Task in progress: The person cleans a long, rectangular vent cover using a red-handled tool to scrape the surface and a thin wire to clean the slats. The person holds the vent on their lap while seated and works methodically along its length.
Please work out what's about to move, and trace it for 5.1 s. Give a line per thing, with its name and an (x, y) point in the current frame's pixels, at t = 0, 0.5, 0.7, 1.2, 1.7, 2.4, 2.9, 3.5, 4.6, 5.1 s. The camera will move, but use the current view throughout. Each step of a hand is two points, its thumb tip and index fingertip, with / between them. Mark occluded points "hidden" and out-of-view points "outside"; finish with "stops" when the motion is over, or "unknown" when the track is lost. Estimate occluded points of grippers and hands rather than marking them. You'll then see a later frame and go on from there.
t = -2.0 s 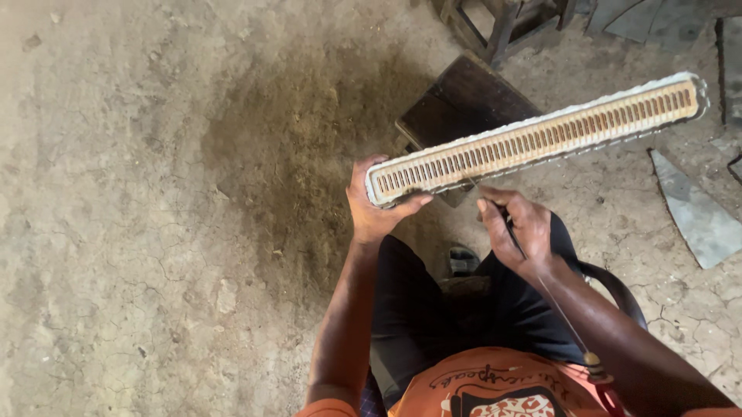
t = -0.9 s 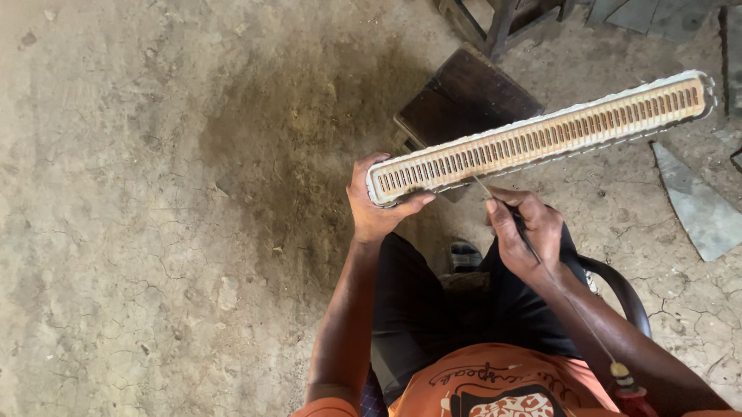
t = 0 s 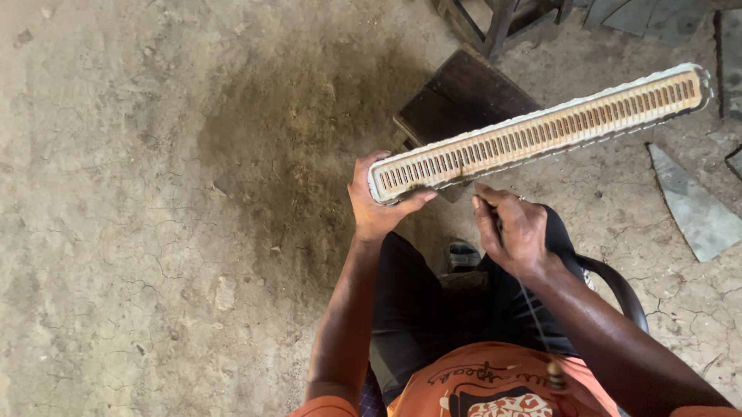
thin metal rod with red ring handle: (523, 290) (585, 270) (595, 261) (564, 277) (538, 276) (513, 287) (515, 284) (528, 281) (516, 284) (519, 294)
right hand: (479, 200)/(484, 190) (500, 190)/(494, 195) (511, 189)/(500, 196) (483, 203)/(480, 194) (465, 202)/(465, 191) (461, 201)/(463, 188) (458, 197)/(462, 185) (443, 204)/(440, 192) (456, 202)/(460, 189) (465, 206)/(466, 196)

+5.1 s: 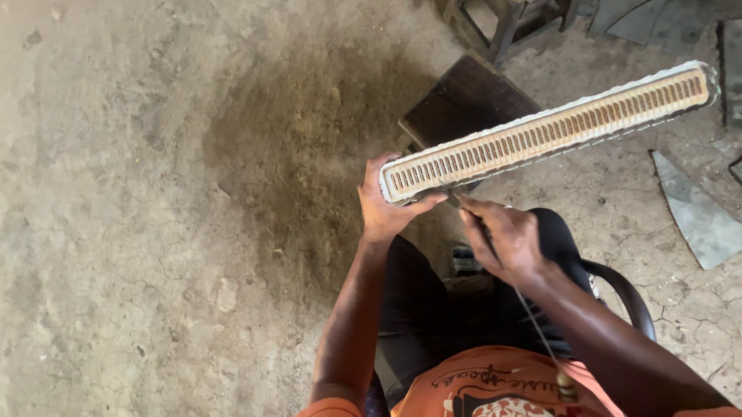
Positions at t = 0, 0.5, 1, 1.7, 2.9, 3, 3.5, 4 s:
long rectangular slatted metal vent cover: (547, 133) (545, 134) (539, 145) (520, 158) (497, 148) (493, 153) (489, 149) (484, 154)
thin metal rod with red ring handle: (521, 299) (634, 277) (737, 239) outside (664, 271) (661, 267) (709, 298) (660, 284)
left hand: (441, 198)/(397, 154) (440, 198)/(397, 155) (433, 207)/(390, 163) (423, 218)/(376, 178) (540, 180)/(531, 105) (557, 184)/(553, 108) (542, 181)/(554, 113) (534, 185)/(553, 122)
right hand: (467, 211)/(469, 201) (548, 187)/(551, 177) (630, 160)/(628, 160) outside (658, 156)/(660, 145) (660, 156)/(661, 144) (656, 189)/(652, 174) (640, 178)/(641, 170)

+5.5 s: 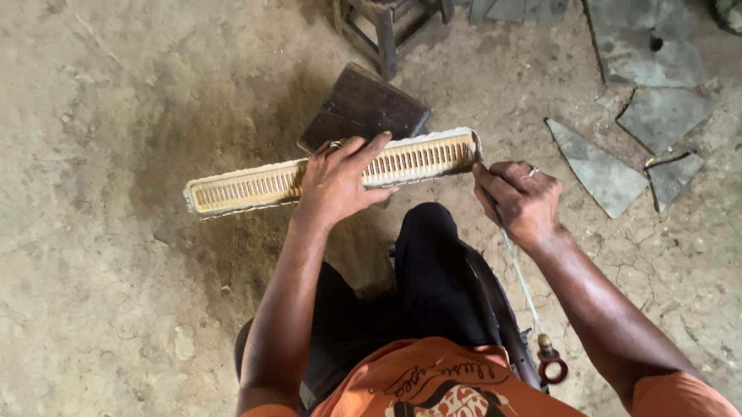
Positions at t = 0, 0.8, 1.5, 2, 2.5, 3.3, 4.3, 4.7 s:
thin metal rod with red ring handle: (518, 269) (516, 278) (528, 283) (523, 282) (532, 277) (533, 272) (531, 276) (530, 268)

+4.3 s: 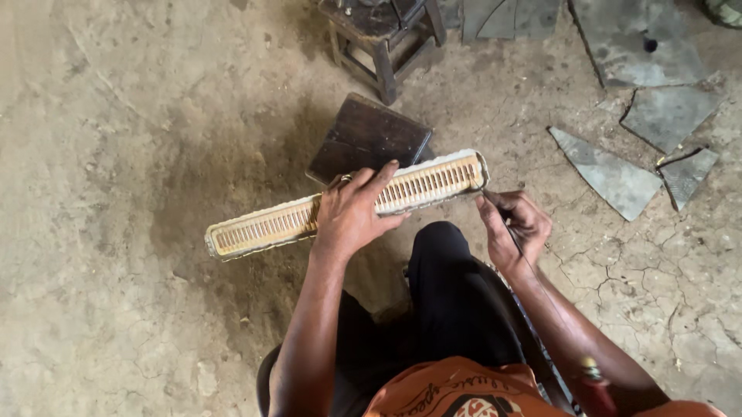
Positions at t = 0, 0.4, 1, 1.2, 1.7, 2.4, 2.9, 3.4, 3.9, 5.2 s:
thin metal rod with red ring handle: (545, 295) (543, 287) (508, 281) (505, 291) (501, 295) (516, 305) (509, 301) (517, 293) (517, 302) (495, 291)

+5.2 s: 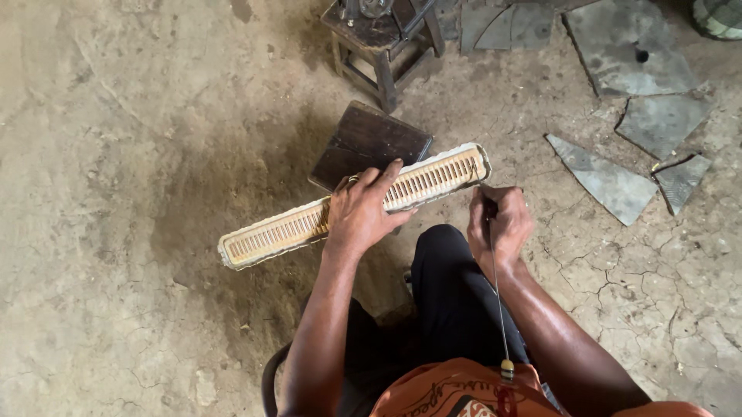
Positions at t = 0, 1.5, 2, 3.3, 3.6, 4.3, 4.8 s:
thin metal rod with red ring handle: (497, 292) (527, 283) (544, 283) (525, 291) (546, 283) stops

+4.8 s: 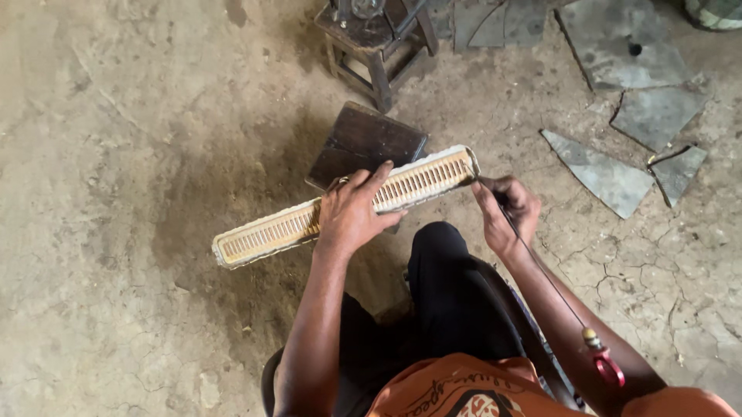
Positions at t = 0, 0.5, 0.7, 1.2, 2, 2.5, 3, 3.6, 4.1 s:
long rectangular slatted metal vent cover: (345, 207) (346, 207) (345, 206) (346, 209) (346, 211) (344, 211) (316, 277) (317, 246) (333, 192)
thin metal rod with red ring handle: (541, 271) (534, 279) (535, 266) (536, 287) (556, 281) (590, 322) (587, 347) (601, 360) (523, 245)
left hand: (401, 216)/(388, 164) (402, 216)/(389, 164) (403, 218)/(390, 165) (402, 216)/(389, 164) (401, 216)/(390, 165) (405, 214)/(390, 160) (402, 267)/(364, 198) (391, 238)/(354, 178) (379, 206)/(363, 141)
right hand: (479, 189)/(484, 191) (478, 193)/(482, 196) (476, 184)/(481, 190) (480, 194)/(485, 204) (486, 184)/(486, 197) (514, 235)/(513, 241) (501, 283)/(501, 284) (495, 267)/(494, 266) (419, 176)/(425, 179)

